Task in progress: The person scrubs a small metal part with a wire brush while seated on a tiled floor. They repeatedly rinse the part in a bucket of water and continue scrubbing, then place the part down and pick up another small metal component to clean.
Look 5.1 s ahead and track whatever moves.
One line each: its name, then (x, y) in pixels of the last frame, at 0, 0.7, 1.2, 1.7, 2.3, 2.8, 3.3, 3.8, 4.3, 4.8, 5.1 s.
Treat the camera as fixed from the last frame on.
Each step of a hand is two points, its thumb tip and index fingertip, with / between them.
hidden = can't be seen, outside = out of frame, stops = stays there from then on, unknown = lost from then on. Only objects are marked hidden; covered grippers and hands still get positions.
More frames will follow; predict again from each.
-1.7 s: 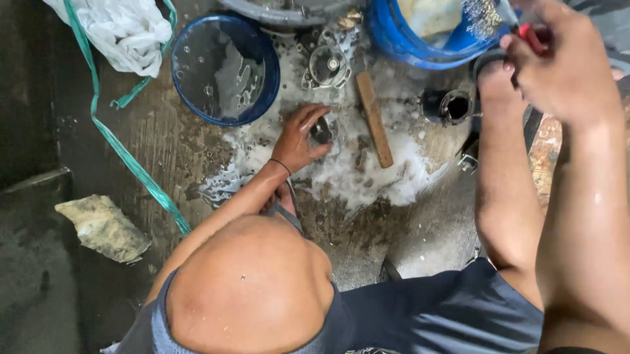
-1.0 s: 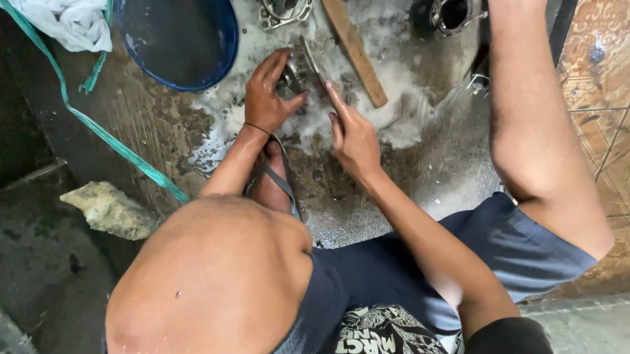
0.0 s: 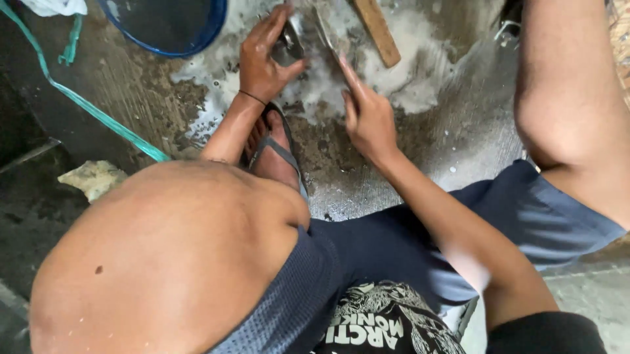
red-handled wire brush: (334, 54) (330, 68) (327, 35) (315, 28) (320, 42) (327, 37) (331, 78) (342, 46) (362, 62) (343, 71) (348, 64)
round metal cup-shaped part: (291, 39) (289, 47) (290, 44) (289, 43) (289, 41) (296, 53) (290, 45) (286, 38) (298, 59) (298, 60) (307, 56)
left hand: (309, 55)/(286, 14) (308, 60)/(285, 18) (309, 55)/(281, 13) (306, 62)/(282, 15) (307, 62)/(285, 20) (307, 61)/(287, 19) (306, 59)/(281, 16) (303, 56)/(279, 14) (301, 70)/(295, 54) (317, 75)/(298, 46) (322, 70)/(290, 21)
right hand: (345, 97)/(343, 62) (341, 106)/(339, 72) (334, 84)/(336, 50) (326, 77)/(324, 40) (327, 82)/(328, 48) (324, 65)/(330, 31) (329, 99)/(338, 68) (340, 77)/(350, 42) (355, 96)/(368, 63) (347, 109)/(352, 74) (352, 104)/(359, 69)

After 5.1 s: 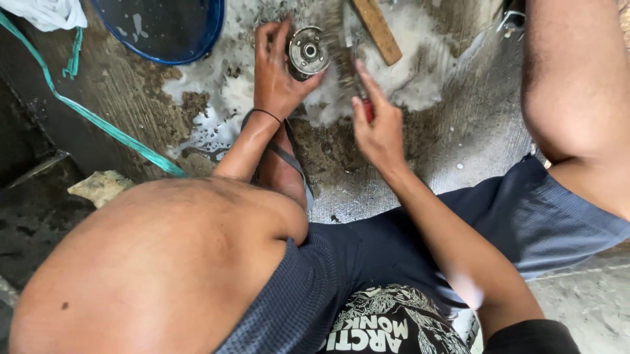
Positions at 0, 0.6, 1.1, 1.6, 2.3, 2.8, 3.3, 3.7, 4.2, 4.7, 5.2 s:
red-handled wire brush: (352, 57) (359, 57) (346, 70) (363, 66) (338, 54) (338, 64) (341, 51) (392, 50) (352, 82) (341, 55) (362, 13)
round metal cup-shaped part: (309, 51) (307, 53) (305, 52) (303, 41) (290, 43) (284, 51) (288, 53) (313, 30) (300, 59) (283, 28) (308, 33)
left hand: (325, 64)/(291, 15) (329, 62)/(311, 19) (332, 57)/(302, 20) (317, 63)/(302, 14) (311, 50)/(288, 16) (307, 62)/(271, 16) (307, 56)/(278, 19) (340, 47)/outside (342, 69)/(301, 23) (325, 53)/outside (336, 48)/(314, 4)
right hand: (357, 98)/(364, 62) (364, 97)/(369, 62) (358, 109)/(355, 76) (367, 104)/(370, 70) (347, 89)/(348, 69) (347, 90)/(348, 66) (345, 69)/(345, 40) (391, 96)/(406, 55) (368, 135)/(380, 96) (359, 109)/(363, 64) (366, 86)/(377, 36)

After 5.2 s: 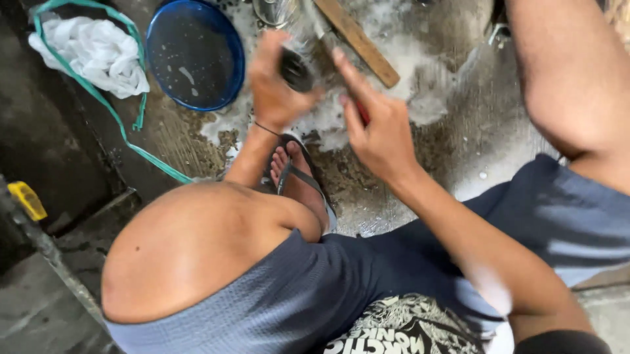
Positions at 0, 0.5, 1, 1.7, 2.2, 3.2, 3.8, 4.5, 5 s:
red-handled wire brush: (329, 47) (337, 54) (415, 54) (318, 64) (320, 74) (340, 97) (357, 82) (364, 91) (412, 80)
round metal cup-shaped part: (294, 69) (302, 72) (223, 65) (258, 82) (252, 88) hidden outside outside outside
left hand: (319, 77)/(296, 47) (332, 80)/(302, 45) (259, 66)/(210, 34) (288, 91)/(253, 49) (222, 93)/(264, 57) outside outside outside (297, 42)/outside
right hand: (345, 103)/(341, 62) (354, 108)/(350, 67) (409, 114)/(427, 67) (339, 128)/(343, 82) (338, 135)/(342, 89) (349, 123)/(347, 96) (363, 113)/(366, 82) (367, 125)/(370, 80) (400, 128)/(421, 80)

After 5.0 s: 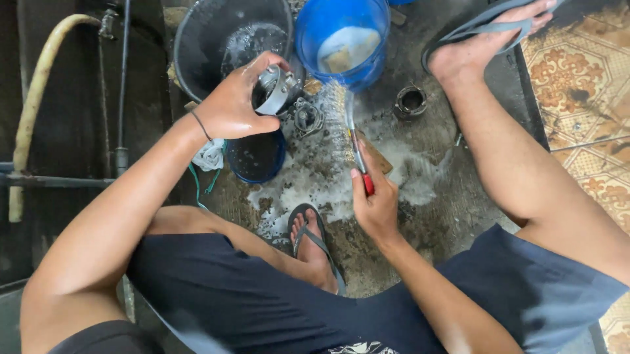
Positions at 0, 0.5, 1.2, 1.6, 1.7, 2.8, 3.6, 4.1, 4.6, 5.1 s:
red-handled wire brush: (355, 146) (338, 139) (341, 136) (343, 128) (346, 144) (347, 125) (347, 133) (347, 127) (349, 141) (357, 147)
round metal cup-shaped part: (277, 91) (310, 149) (303, 130) (302, 121) (281, 102) (316, 144) (315, 136) (306, 111) (264, 71) (256, 72)
left hand: (277, 118)/(288, 74) (312, 159)/(312, 127) (308, 144)/(304, 115) (308, 142)/(310, 98) (288, 123)/(292, 102) (309, 144)/(314, 114) (314, 159)/(326, 122) (312, 139)/(314, 108) (279, 98)/(277, 56) (271, 102)/(274, 52)
right hand: (353, 174)/(360, 145) (342, 181)/(343, 155) (345, 171)/(347, 144) (340, 164)/(350, 136) (344, 177)/(350, 150) (344, 171)/(346, 145) (353, 163)/(359, 133) (348, 165)/(360, 135) (353, 176)/(359, 149) (358, 173)/(367, 149)

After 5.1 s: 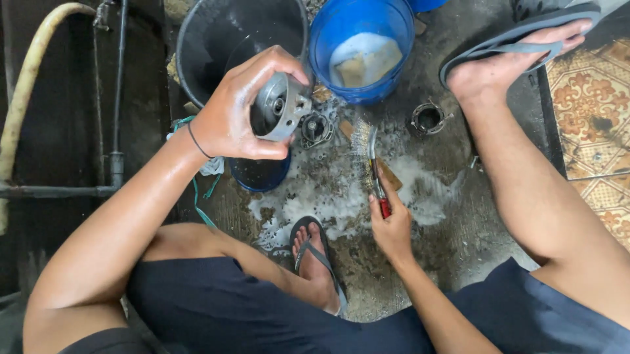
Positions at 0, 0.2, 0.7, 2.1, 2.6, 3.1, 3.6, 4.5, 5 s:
red-handled wire brush: (374, 172) (372, 167) (378, 165) (383, 202) stops
round metal cup-shaped part: (281, 106) (252, 48) (261, 70) (283, 152) (339, 143) (341, 147) (347, 148) (583, 212) outside
left hand: (296, 141)/(302, 84) (266, 73)/(263, 31) (257, 89)/(261, 59) (289, 120)/(301, 135) (303, 162)/(315, 145) (321, 175)/(334, 143) (312, 161)/(320, 137) (285, 158)/(294, 142) (277, 149)/(288, 130)
right hand: (373, 197)/(382, 171) (374, 194)/(383, 169) (373, 189)/(383, 168) (270, 182)/(295, 118) (320, 150)/(340, 126) (346, 148)/(358, 115) (340, 149)/(363, 124) outside outside

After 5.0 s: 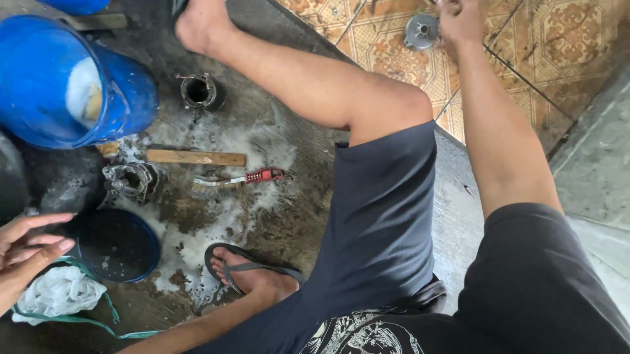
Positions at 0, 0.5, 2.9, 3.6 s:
flanged metal housing with bolt holes: (131, 181) (131, 181) (161, 198) (151, 202)
yellow sponge: (93, 102) (93, 102) (130, 137) (202, 195)
left hand: (74, 242)/(72, 216) (88, 237)/(86, 216) (185, 204)/(156, 198) (179, 201)/(143, 192)
right hand: (447, 7)/(454, 10) (378, 35)/outside (95, 156)/(56, 134) (196, 199)/(180, 204)

